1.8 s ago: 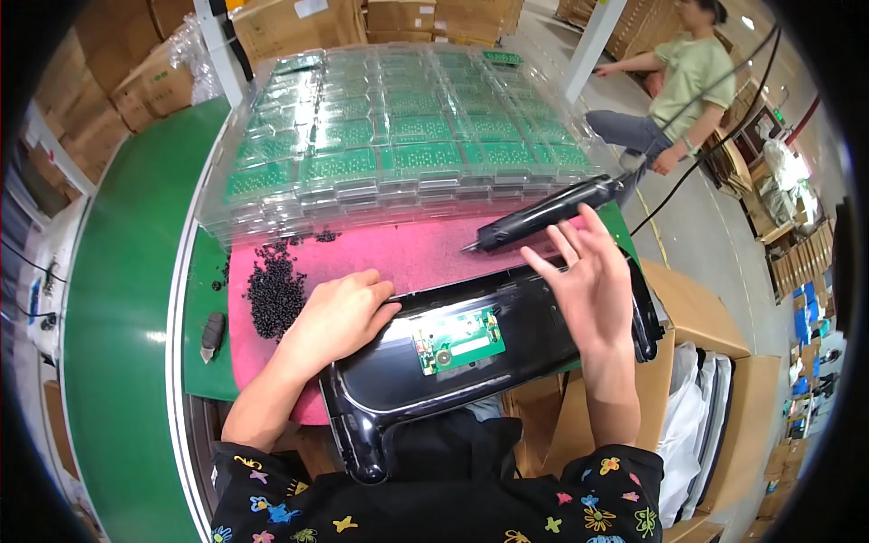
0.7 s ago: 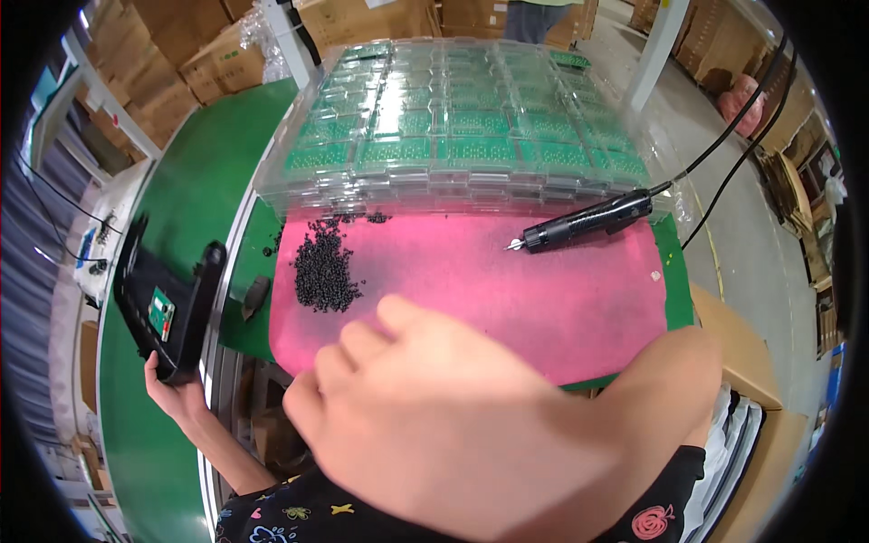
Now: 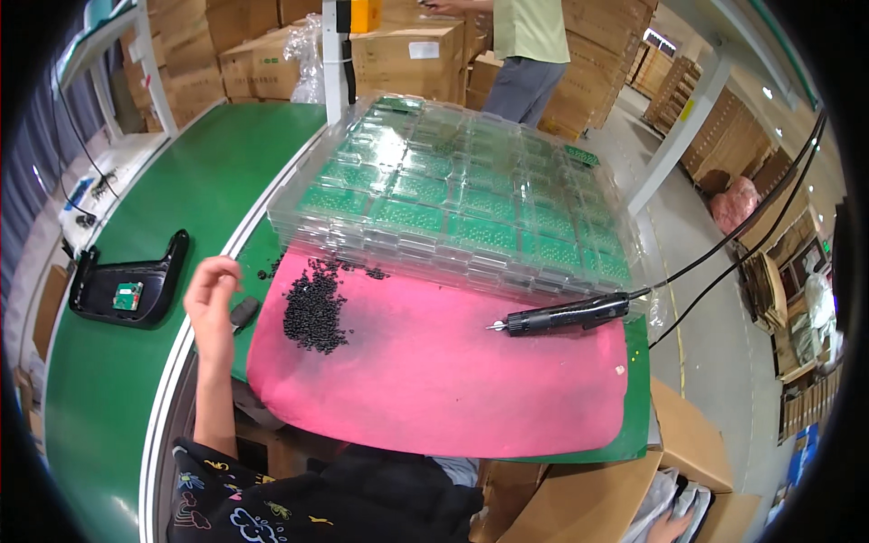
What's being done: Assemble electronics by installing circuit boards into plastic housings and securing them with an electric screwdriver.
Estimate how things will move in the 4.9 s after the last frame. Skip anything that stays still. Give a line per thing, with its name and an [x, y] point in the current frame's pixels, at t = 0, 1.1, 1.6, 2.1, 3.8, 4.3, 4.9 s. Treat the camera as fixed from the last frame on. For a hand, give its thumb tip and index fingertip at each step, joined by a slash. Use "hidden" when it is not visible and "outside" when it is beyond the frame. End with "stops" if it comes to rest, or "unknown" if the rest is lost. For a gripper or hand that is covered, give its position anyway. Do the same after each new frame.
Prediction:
black plastic housing: hidden [692, 519] [693, 508] [695, 483] [488, 396] [464, 397] [467, 386]
green circuit board: [398, 105] [398, 105] [398, 105] [398, 105] [398, 105] [396, 107] [408, 129]
left hand: [229, 278]/[235, 269] [453, 484]/[463, 476] [452, 487]/[463, 478] [527, 532]/[571, 482] [437, 334]/[434, 320] [439, 344]/[443, 337] [413, 273]/[377, 218]
right hand: [678, 509]/[689, 508] outside unknown

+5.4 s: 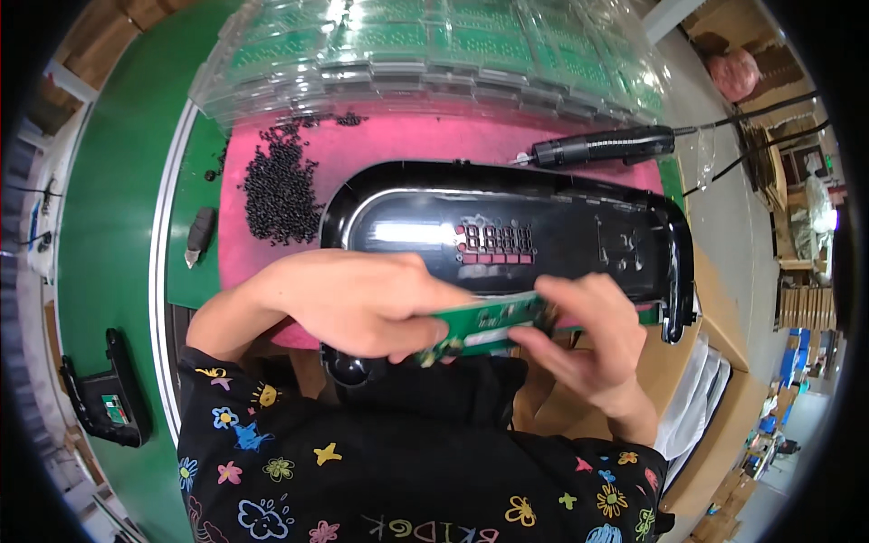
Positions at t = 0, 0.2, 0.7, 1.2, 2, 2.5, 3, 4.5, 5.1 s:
green circuit board: [482, 327] [472, 360] [492, 278] [482, 242] [487, 238] [480, 240] stops
black electric screwdriver: [602, 147] [602, 147] [602, 147] [602, 147] [602, 147] [602, 147] [606, 143] [531, 281] [625, 210]
left hand: [435, 330]/[489, 320] [426, 358]/[467, 352] [423, 302]/[469, 229] [427, 273]/[443, 209] [430, 268]/[449, 206] [437, 224]/[434, 173] [362, 130]/[337, 130] [437, 253]/[448, 235] [440, 256]/[433, 234]
right hand: [523, 327]/[557, 276] [538, 333]/[533, 319] [540, 317]/[556, 258] [529, 276]/[539, 222] [532, 274]/[544, 221] [556, 262]/[578, 186] [657, 127]/[680, 118] [687, 456]/[729, 292] [640, 203]/[642, 152]

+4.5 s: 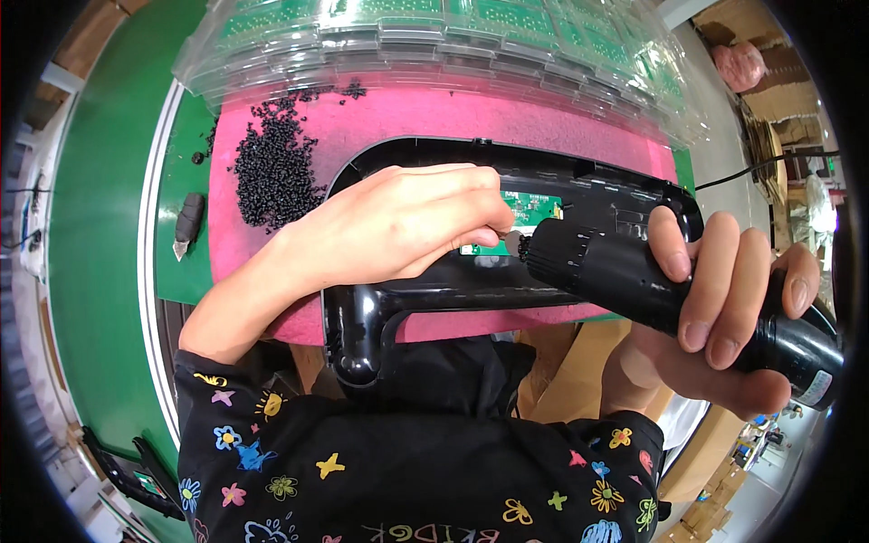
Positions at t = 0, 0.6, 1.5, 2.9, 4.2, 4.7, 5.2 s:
black electric screwdriver: [672, 299] [693, 211] [675, 194] [645, 187] [635, 184] [655, 246] [649, 265]
left hand: [480, 240]/[500, 221] [479, 241]/[471, 218] [465, 248]/[449, 231] [475, 183]/[454, 176] [468, 209]/[454, 191] [486, 234]/[492, 209] [474, 179]/[480, 175]
right hand: [759, 438]/[794, 306] [704, 203]/[701, 151] [659, 198]/[650, 134] [639, 180]/[627, 106] [625, 183]/[615, 115] [768, 316]/[750, 213] [698, 322]/[678, 217]

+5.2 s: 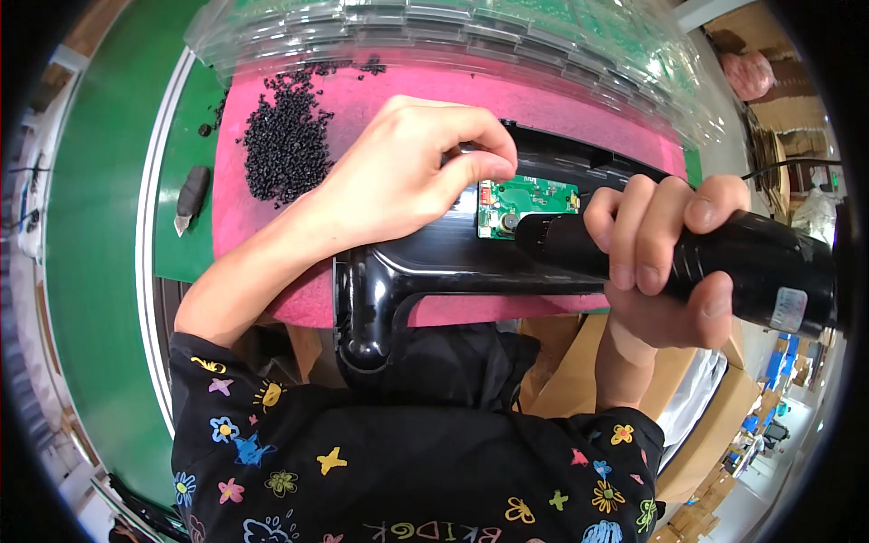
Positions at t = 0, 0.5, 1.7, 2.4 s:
black electric screwdriver: [672, 258] [640, 242] [677, 268] [720, 261]
left hand: [492, 161]/[499, 158] [487, 184]/[475, 172] [492, 227]/[492, 203] [486, 226]/[504, 185]
right hand: [721, 319]/[705, 210] [641, 345]/[636, 215] [729, 390]/[741, 243] [744, 279]/[735, 196]

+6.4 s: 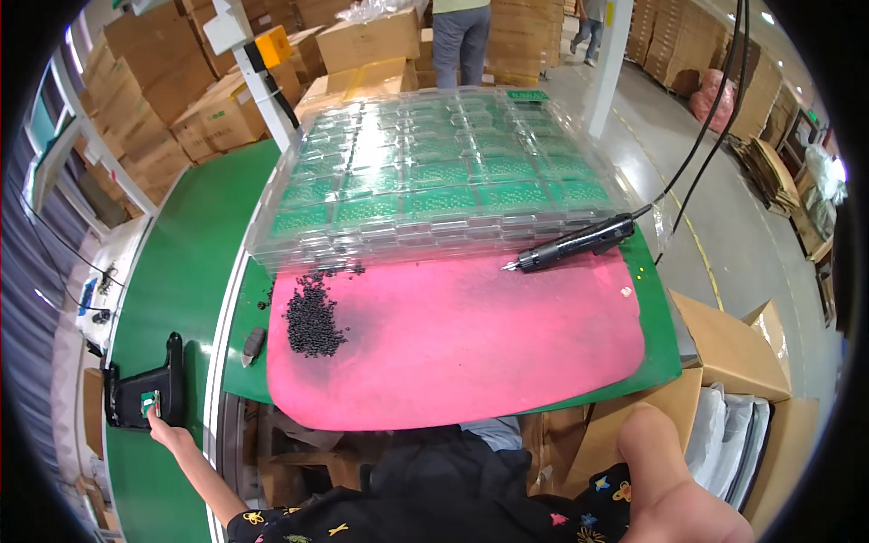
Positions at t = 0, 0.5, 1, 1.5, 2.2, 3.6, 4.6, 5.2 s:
black plastic housing: [144, 395] [171, 468] stops
black plastic housing: hidden hidden [736, 488] [722, 502] hidden [514, 366] [503, 363] [499, 362]
green circuit board: [151, 403] [177, 470] stops
green circuit board: [527, 95] [527, 95] [527, 95] [527, 95] [527, 95] [527, 95] [523, 78] [440, 269]
left hand: [147, 404]/[150, 405] [196, 344]/[166, 333] [492, 420]/[504, 415] [489, 414]/[499, 406] [505, 432]/[516, 421] [441, 316]/[424, 310] [437, 320]/[418, 316] [429, 317]/[441, 258]

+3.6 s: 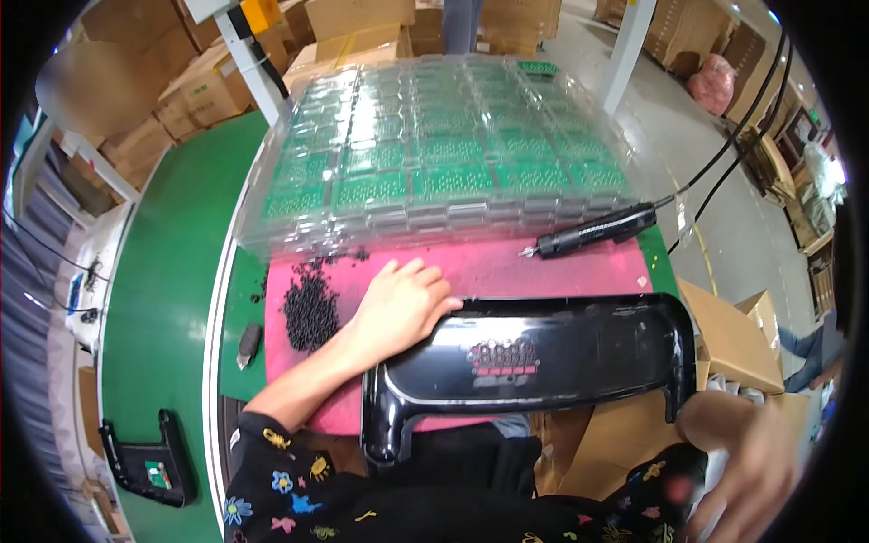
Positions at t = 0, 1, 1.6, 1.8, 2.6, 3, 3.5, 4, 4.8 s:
black plastic housing: [523, 356] [510, 352] stops
green circuit board: [538, 67] [523, 49] [459, 269] [492, 343] [494, 350] [486, 343] stops
black electric screwdriver: [595, 231] [595, 231] [595, 231] [595, 231] [595, 231] [595, 231] [595, 231] [595, 231] [581, 208]
left hand: [445, 307]/[426, 300] [442, 311]/[421, 308] [444, 319]/[452, 250] [458, 360]/[486, 302] [450, 382]/[460, 330] [449, 372]/[456, 319] [448, 371]/[456, 319] [442, 329]/[433, 298] [351, 256]/[341, 254]
right hand: [763, 504]/[747, 495] [556, 82]/[545, 52] [513, 316]/[524, 239] [530, 336]/[529, 300] [533, 377]/[538, 318] [530, 362]/[526, 312] [530, 361]/[525, 311] [567, 329]/[566, 275] [598, 176]/[634, 169]

